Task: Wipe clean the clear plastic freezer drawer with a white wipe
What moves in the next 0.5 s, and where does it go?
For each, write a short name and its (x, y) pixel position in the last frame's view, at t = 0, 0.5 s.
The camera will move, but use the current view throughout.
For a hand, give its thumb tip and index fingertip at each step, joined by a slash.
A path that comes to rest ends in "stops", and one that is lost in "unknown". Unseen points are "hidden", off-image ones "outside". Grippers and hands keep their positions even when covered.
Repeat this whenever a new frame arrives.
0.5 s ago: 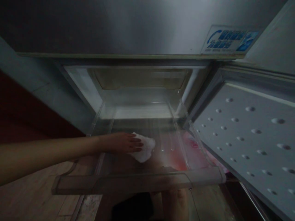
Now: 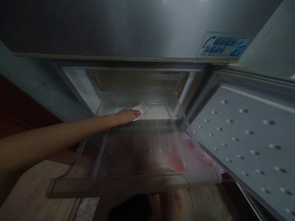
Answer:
white wipe: (141, 110) (140, 158)
left hand: (132, 116)/(140, 115) (126, 166)/(132, 169)

